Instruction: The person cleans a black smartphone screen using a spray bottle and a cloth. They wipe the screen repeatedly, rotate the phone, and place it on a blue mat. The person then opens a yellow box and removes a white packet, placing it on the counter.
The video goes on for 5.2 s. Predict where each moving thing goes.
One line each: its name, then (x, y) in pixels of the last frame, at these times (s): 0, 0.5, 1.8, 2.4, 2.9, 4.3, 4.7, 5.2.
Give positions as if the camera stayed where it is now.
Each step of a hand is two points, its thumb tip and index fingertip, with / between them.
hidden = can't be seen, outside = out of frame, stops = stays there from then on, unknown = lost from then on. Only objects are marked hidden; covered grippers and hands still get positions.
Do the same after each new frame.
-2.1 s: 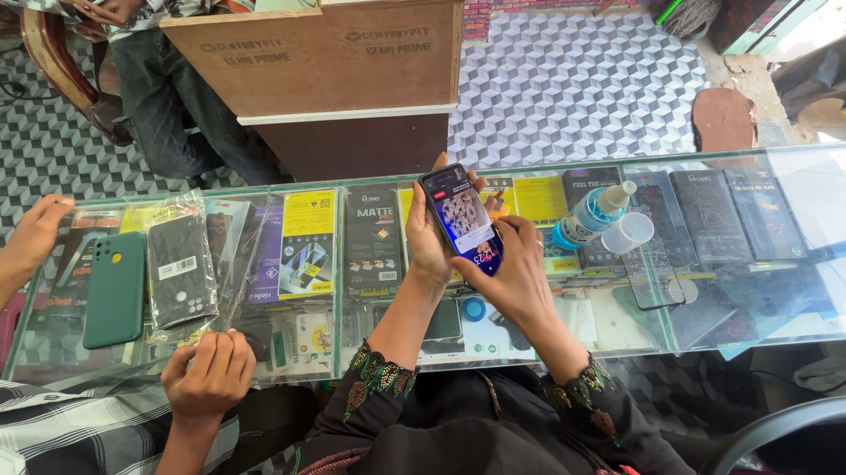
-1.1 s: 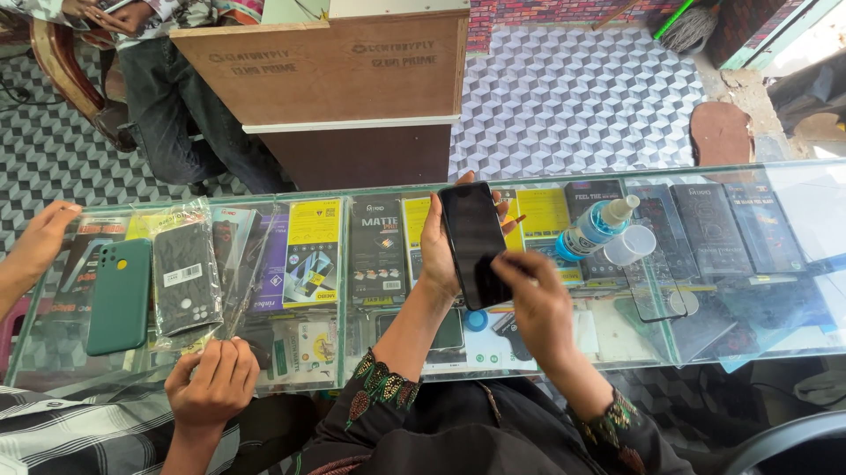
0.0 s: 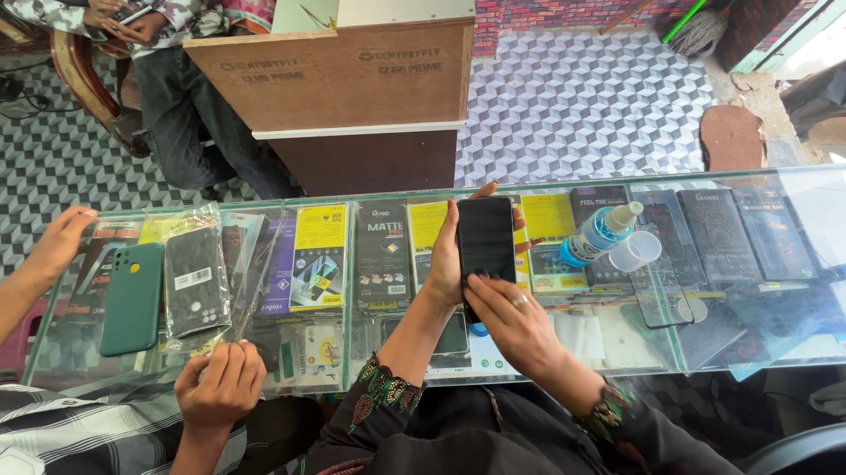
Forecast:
black smartphone: (486, 256) (488, 261) (484, 258) (479, 254) (485, 260) (482, 256) (484, 270) (465, 255)
small dark patterned cloth: hidden hidden (502, 225) (504, 275) hidden hidden hidden (503, 200)
left hand: (448, 202)/(494, 186) (449, 205)/(497, 183) (442, 201)/(488, 182) (434, 197)/(482, 182) (448, 200)/(500, 190) (449, 197)/(498, 187) (465, 203)/(509, 206) (437, 199)/(484, 200)
right hand: (491, 310)/(473, 285) (494, 243)/(481, 219) (516, 252)/(503, 227) (521, 301)/(506, 276) (477, 242)/(462, 220) (476, 314)/(459, 295) (532, 234)/(517, 222) (514, 191)/(505, 190)

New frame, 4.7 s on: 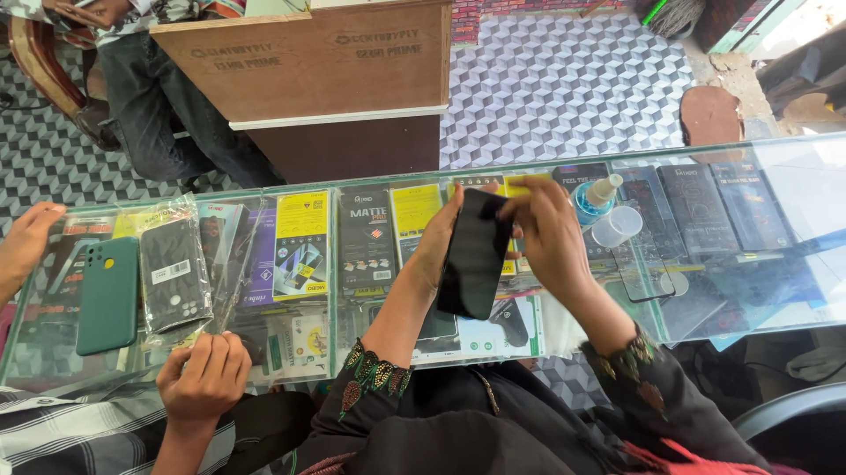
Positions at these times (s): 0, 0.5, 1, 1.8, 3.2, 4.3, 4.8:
black smartphone: (475, 253) (455, 239) (427, 222) (454, 234) (469, 239) (473, 247) (481, 245)
small dark patterned cloth: hidden (492, 182) (470, 256) hidden (489, 182) hidden (536, 172)
left hand: (454, 186)/(498, 188) (426, 183)/(474, 184) (365, 181)/(399, 146) (408, 178)/(450, 159) (433, 179)/(471, 159) (451, 185)/(489, 184) (451, 191)/(492, 168)
right hand: (521, 215)/(506, 202) (503, 173)/(494, 173) (487, 248)/(479, 244) (497, 269)/(485, 245) (498, 189)/(493, 175) (474, 199)/(465, 178) (542, 179)/(533, 165)

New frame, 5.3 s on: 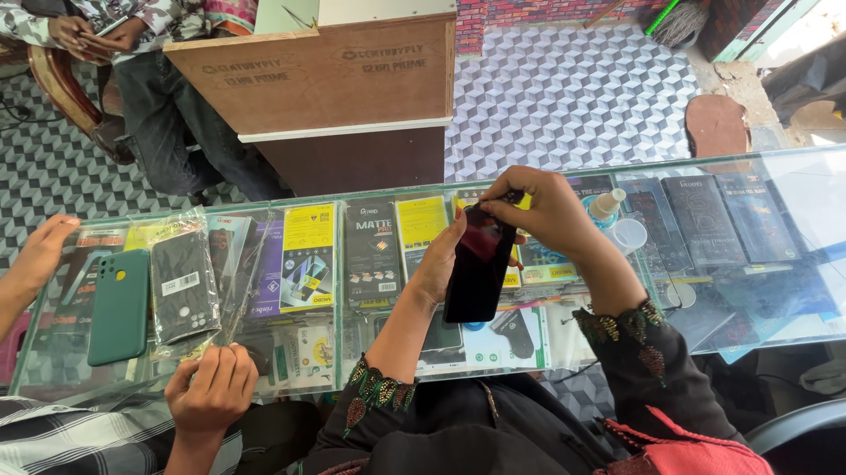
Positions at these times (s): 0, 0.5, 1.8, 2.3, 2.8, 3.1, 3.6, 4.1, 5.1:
black smartphone: (480, 264) (478, 265) (472, 254) (467, 279) (470, 270) (471, 274) (478, 272) stops
small dark patterned cloth: (512, 197) (516, 196) (509, 270) (509, 271) (575, 295) (572, 295) hidden hidden hidden
blue printed mat: hidden hidden hidden hidden (740, 342) (740, 342) (740, 342) (740, 342) (825, 335)
left hand: (456, 209)/(505, 217) (452, 208)/(505, 220) (413, 225)/(461, 213) (411, 258)/(435, 259) (414, 258)/(410, 240) (459, 271)/(431, 242) (462, 266)/(420, 234) (489, 268)/(476, 245) (688, 379)/(710, 360)
right hand: (491, 209)/(489, 199) (489, 208)/(488, 196) (489, 308)/(510, 247) (506, 299)/(521, 245) (555, 275)/(552, 285) (552, 276)/(551, 282) (671, 311)/(659, 310) (676, 337)/(659, 340) (748, 322)/(743, 322)

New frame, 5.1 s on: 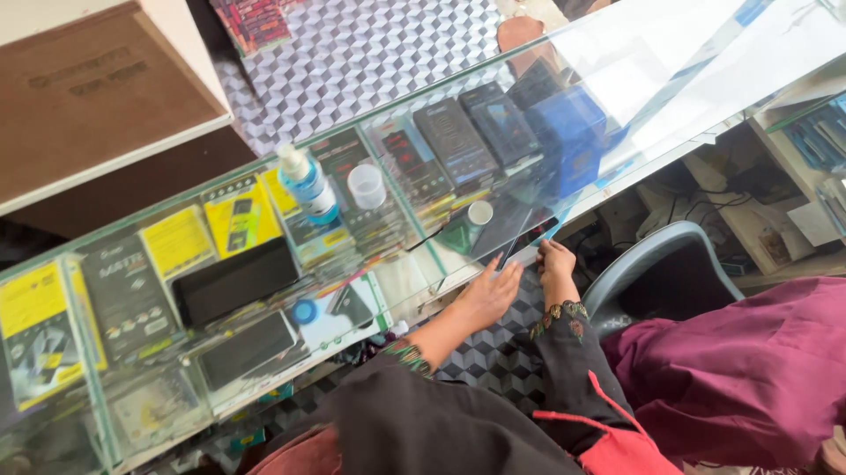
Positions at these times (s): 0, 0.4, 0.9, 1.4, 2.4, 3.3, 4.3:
black smartphone: (235, 282) (235, 282) (235, 282) (235, 282) (235, 282) (137, 298) (226, 297)
blue printed mat: (545, 227) (563, 212) (571, 215) (623, 274) (248, 409) (194, 313) (194, 313)
left hand: (506, 297)/(518, 273) (504, 271)/(521, 243) (502, 271)/(520, 242) (507, 280)/(517, 250) (259, 313)/(227, 248) (167, 333)/(95, 285) (230, 363)/(146, 285)
right hand: (539, 225)/(539, 225) (544, 228)/(538, 230) (590, 216)/(585, 225) (658, 244)/(645, 246) (460, 337)/(448, 295) (303, 262)/(298, 234) (304, 311)/(320, 252)

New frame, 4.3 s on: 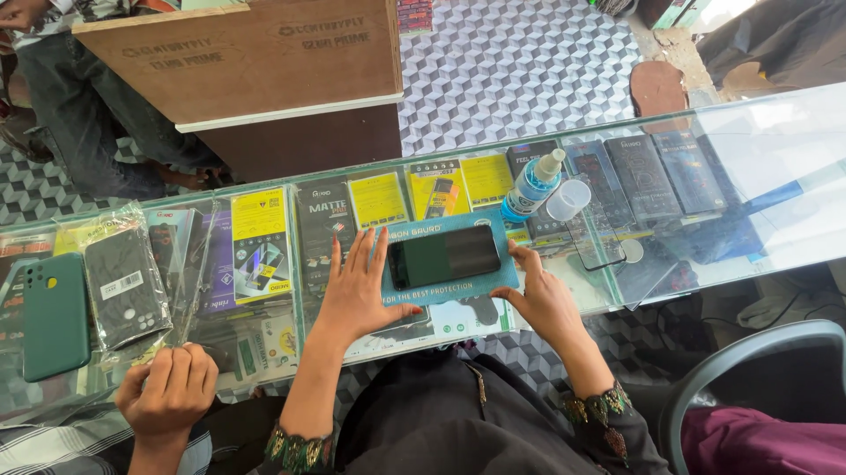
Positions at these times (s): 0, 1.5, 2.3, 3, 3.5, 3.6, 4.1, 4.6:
small dark patterned cloth: hidden (480, 259) (440, 267) (404, 274) (503, 252) (522, 248) hidden hidden
left hand: (424, 316)/(382, 228) (369, 248)/(366, 230) (408, 294)/(392, 240) (412, 294)/(389, 241) (423, 297)/(389, 242) (423, 300)/(389, 239) (413, 272)/(397, 218) (378, 254)/(361, 224)
right hand: (489, 292)/(517, 246) (492, 256)/(484, 244) (404, 287)/(392, 271) (412, 305)/(397, 276) (529, 271)/(516, 252) (533, 258)/(526, 243) (487, 278)/(484, 222) (488, 278)/(485, 220)

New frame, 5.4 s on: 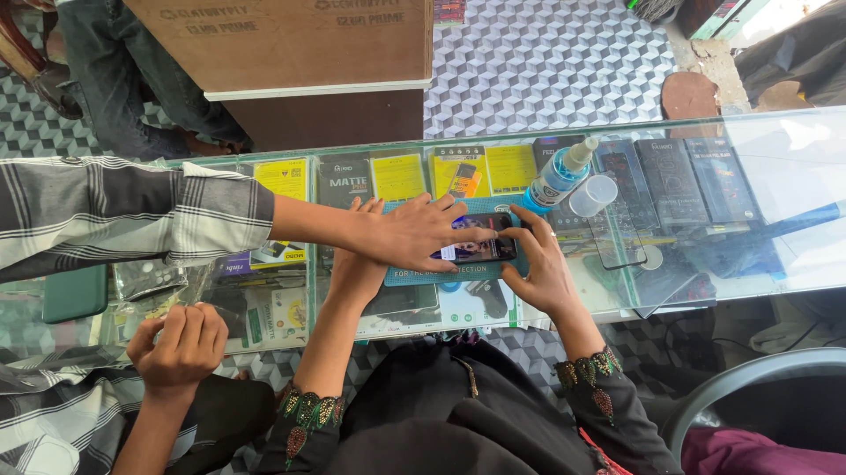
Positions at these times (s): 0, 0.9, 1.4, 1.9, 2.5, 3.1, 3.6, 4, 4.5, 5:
blue spray bottle: (559, 177) (559, 177) (559, 177) (559, 177) (560, 170) (559, 170) (632, 157) (700, 163) (704, 169) (704, 169)
clear plastic bottle cap: (592, 195) (592, 195) (597, 185) (576, 144) (581, 150) (577, 150) (669, 135) (740, 140) (752, 144) (752, 144)
left hand: (397, 234)/(378, 201) (438, 268)/(433, 219) (435, 242)/(437, 201) (388, 229)/(392, 207) (391, 228)/(395, 206) stops
right hand: (505, 268)/(505, 236) (524, 241)/(530, 244) (585, 187)/(623, 164) (557, 163)/(577, 129) (536, 181)/(594, 140) (537, 177)/(582, 141) (610, 154)/(688, 125) (677, 165)/(777, 133) (532, 240)/(533, 223) (448, 246)/(455, 222)

